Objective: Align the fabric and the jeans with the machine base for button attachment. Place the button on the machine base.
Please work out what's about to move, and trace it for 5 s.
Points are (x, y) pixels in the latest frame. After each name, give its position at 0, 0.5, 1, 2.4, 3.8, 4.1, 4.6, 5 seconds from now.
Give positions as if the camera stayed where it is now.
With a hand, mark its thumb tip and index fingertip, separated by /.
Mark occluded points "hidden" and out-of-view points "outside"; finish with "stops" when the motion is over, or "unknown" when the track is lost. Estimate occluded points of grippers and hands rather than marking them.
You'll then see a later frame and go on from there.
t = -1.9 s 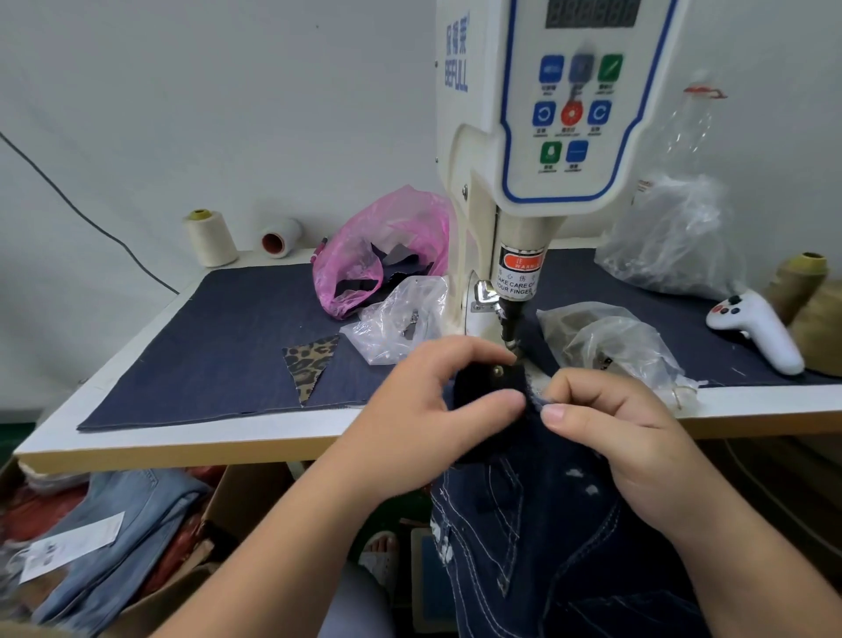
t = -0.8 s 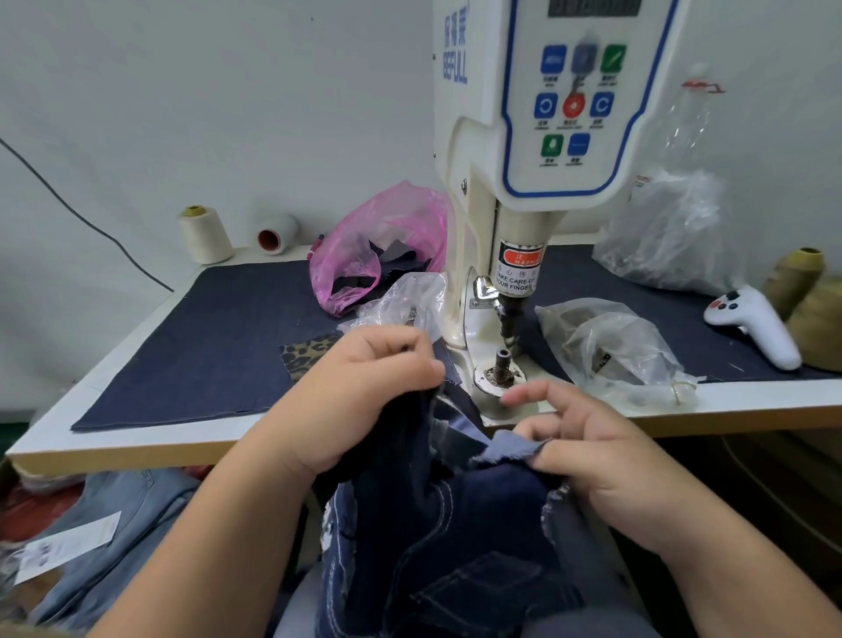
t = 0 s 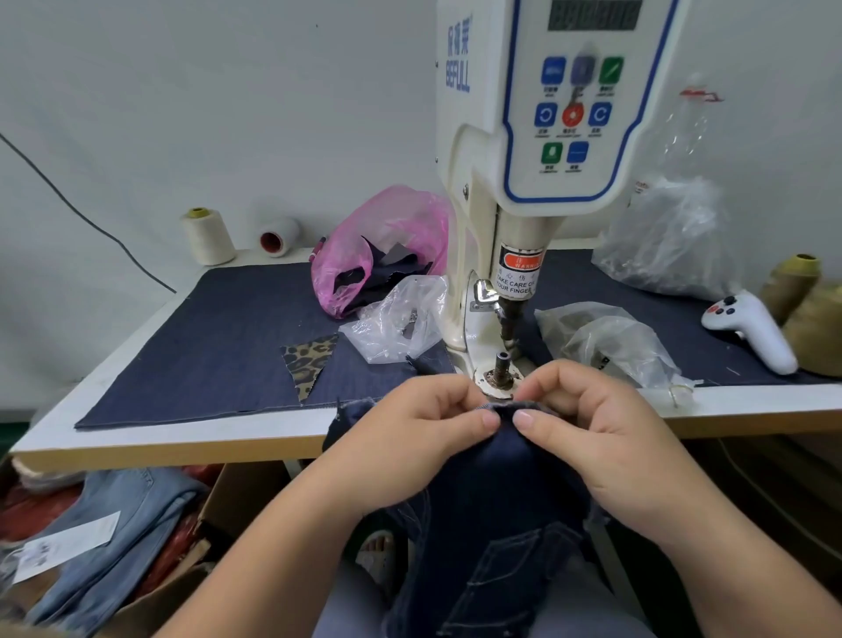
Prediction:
dark blue denim jeans: (493, 526) (458, 507) (356, 383) (315, 324) stops
left hand: (500, 413)/(489, 432) (474, 398)/(477, 375) (327, 322)/(323, 300) (401, 269)/(403, 280) (422, 300)/(429, 303) (492, 345)/(499, 346) (493, 350)/(505, 349) (493, 353)/(506, 352)
right hand: (512, 421)/(509, 408) (469, 376)/(457, 396) (462, 353)/(472, 289) (566, 366)/(559, 352) (604, 369)/(603, 379) stops

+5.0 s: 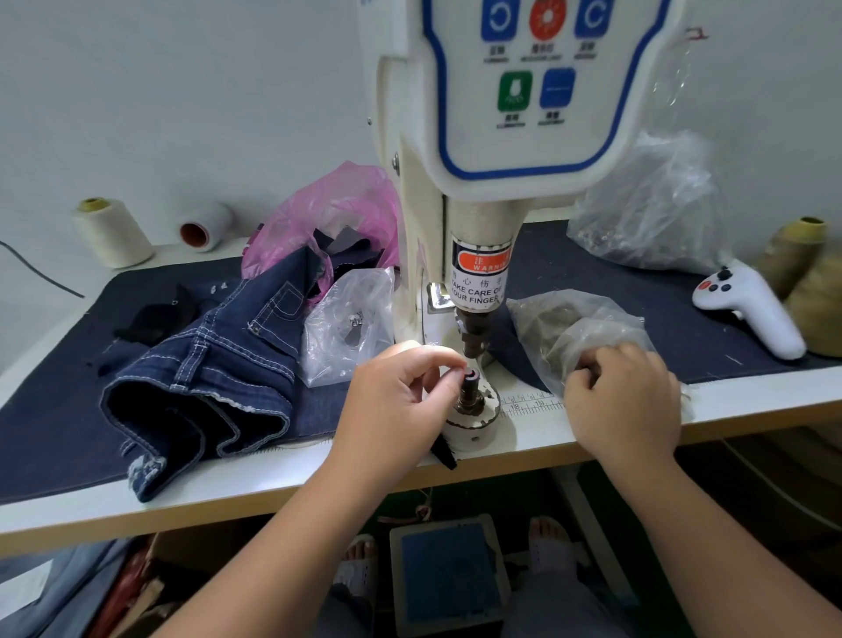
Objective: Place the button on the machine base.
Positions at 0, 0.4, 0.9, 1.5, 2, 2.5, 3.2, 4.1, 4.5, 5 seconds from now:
small metal button cap: hidden hidden hidden (575, 345) (482, 359) (473, 357) (469, 359) (469, 356) (472, 355) hidden
left hand: (458, 370)/(472, 371) (455, 373)/(464, 370) (365, 329)/(373, 321) (363, 335)/(370, 326) (363, 336)/(370, 330) (362, 335)/(371, 329) (363, 336)/(372, 329) (362, 336)/(371, 329) (361, 338)/(371, 329) (364, 313)/(376, 301)
right hand: (590, 369)/(586, 377) (589, 367)/(586, 377) (596, 365)/(586, 375) (572, 348)/(568, 349) (477, 366)/(476, 361) (482, 351)/(479, 329) (473, 360)/(478, 324) (486, 383)/(487, 340) (490, 379)/(488, 345) (494, 386)/(494, 362)

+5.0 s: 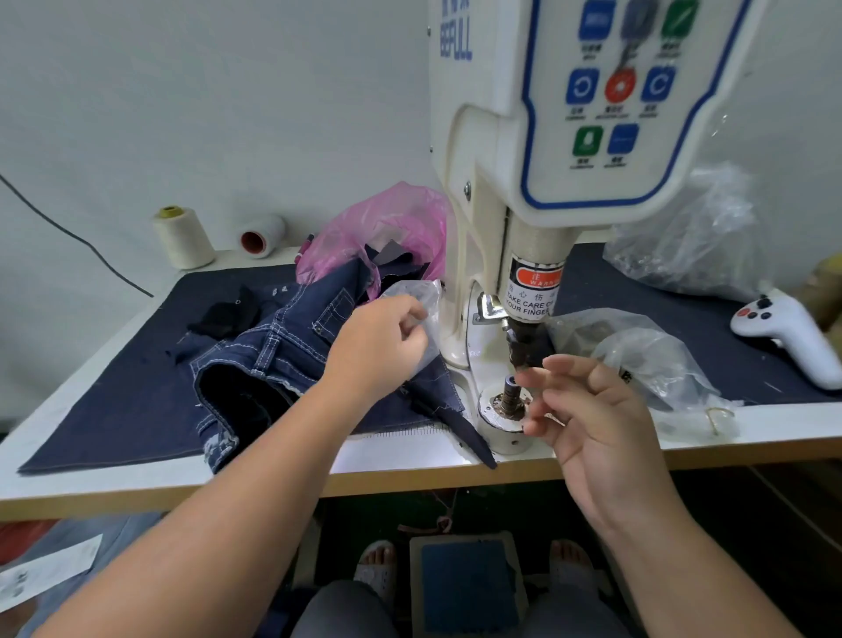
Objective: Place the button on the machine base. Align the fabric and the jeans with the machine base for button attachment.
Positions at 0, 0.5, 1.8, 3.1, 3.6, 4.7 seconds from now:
dark blue denim jeans: (274, 353) (276, 355) (309, 434) (513, 480) (494, 490) (499, 523)
left hand: (415, 321)/(425, 311) (326, 328)/(298, 317) (332, 360)/(348, 314) (355, 308)/(364, 290) (365, 305)/(362, 303) (373, 281)/(390, 266)
right hand: (537, 393)/(540, 370) (547, 429)/(545, 415) (428, 403)/(402, 361) (535, 425)/(496, 415) (514, 442)/(482, 414) (516, 461)/(485, 443)

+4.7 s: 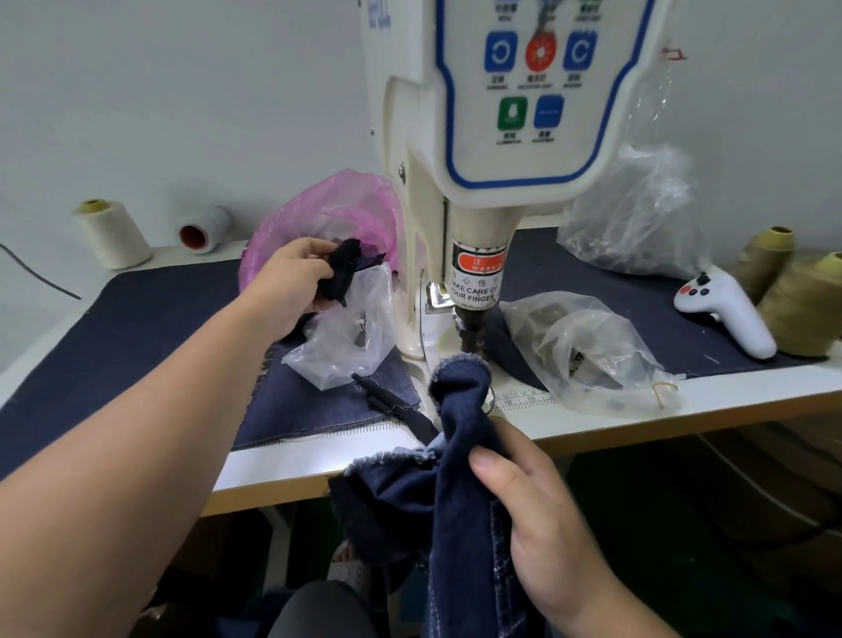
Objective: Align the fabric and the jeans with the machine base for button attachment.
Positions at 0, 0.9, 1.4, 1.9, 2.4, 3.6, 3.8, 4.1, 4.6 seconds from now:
dark blue denim jeans: (447, 520) (474, 567) outside outside outside outside outside outside (434, 634)
black fabric scrap: (339, 270) (396, 317) (467, 406) (475, 421) (492, 448) (527, 446) (525, 449) (531, 434) (532, 451)
left hand: (322, 273)/(338, 256) (389, 319)/(430, 321) (443, 372)/(447, 409) (451, 396)/(458, 440) (487, 428)/(481, 449) (481, 437)/(475, 432) (480, 422)/(519, 419) (493, 437)/(515, 417) (501, 440)/(480, 443)
right hand: (467, 452)/(437, 435) (463, 469)/(461, 449) (419, 512)/(451, 491) (490, 421)/(476, 432) (479, 415)/(480, 457) (531, 455)/(532, 418) (519, 464)/(502, 440) (526, 419)/(511, 399) (565, 469)/(538, 448)

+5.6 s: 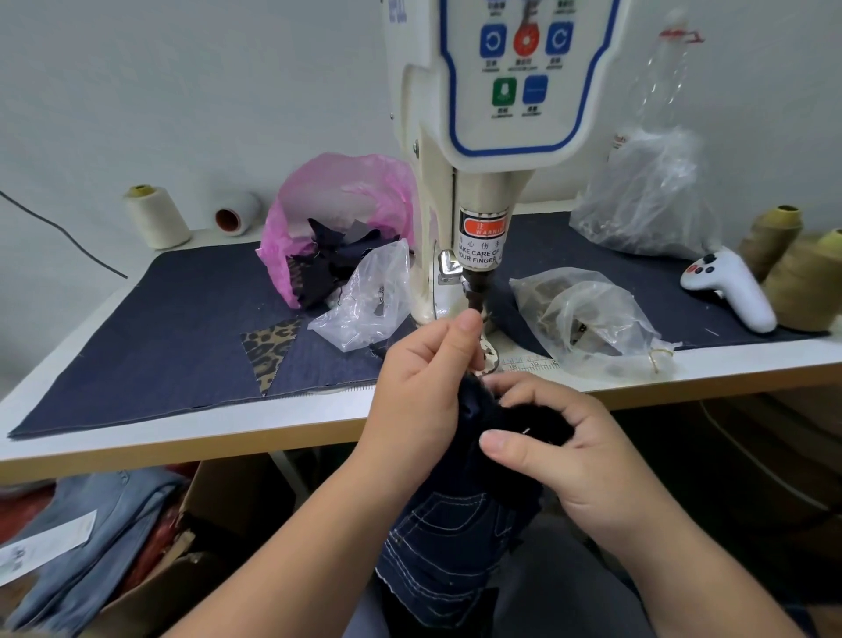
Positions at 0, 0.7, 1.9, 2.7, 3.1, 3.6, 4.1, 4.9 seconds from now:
dark blue denim jeans: (454, 520) (536, 521) (518, 541) (476, 539) (473, 538) (454, 548) (457, 531) (468, 507)
black fabric scrap: (524, 437) (542, 396) (521, 421) (503, 429) (486, 432) (472, 443) (475, 420) (479, 392)
left hand: (476, 307)/(472, 372) (482, 378)/(469, 396) (532, 399)/(501, 415) (494, 394)/(479, 410) (497, 409)/(488, 420) (475, 424)/(474, 431) (463, 383)/(461, 395) (456, 358)/(461, 364)
right hand: (480, 443)/(491, 425) (509, 392)/(519, 383) (504, 399)/(521, 407) (516, 419)/(535, 428) (507, 432)/(547, 456) (495, 462)/(527, 475) (498, 445)/(506, 451) (498, 384)/(496, 381)

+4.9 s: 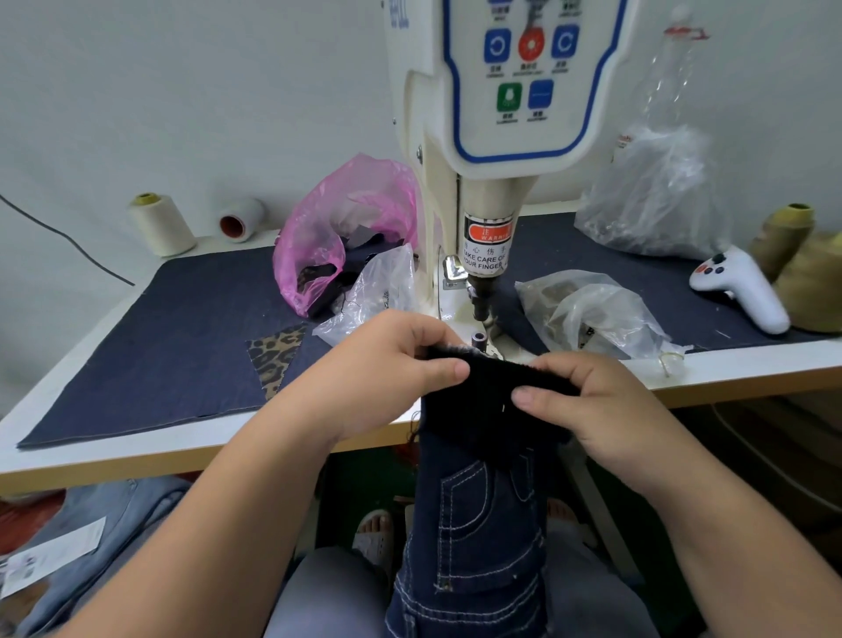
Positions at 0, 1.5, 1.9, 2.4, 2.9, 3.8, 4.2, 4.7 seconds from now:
dark blue denim jeans: (478, 520) (505, 465) (498, 468) (503, 459) (509, 448) stops
black fabric scrap: (487, 401) (499, 381) (500, 382) (494, 366) (496, 360) (506, 354) stops
left hand: (463, 366)/(469, 372) (481, 356)/(483, 370) (474, 357)/(484, 359) (460, 345)/(468, 363) (460, 338)/(461, 357) (471, 340)/(452, 358) stops
right hand: (506, 393)/(505, 390) (514, 350)/(511, 334) (526, 381)/(506, 343) (508, 332)/(504, 350) (514, 325)/(503, 341) (528, 326)/(520, 338) (532, 327)/(516, 338) (527, 327)/(523, 336)

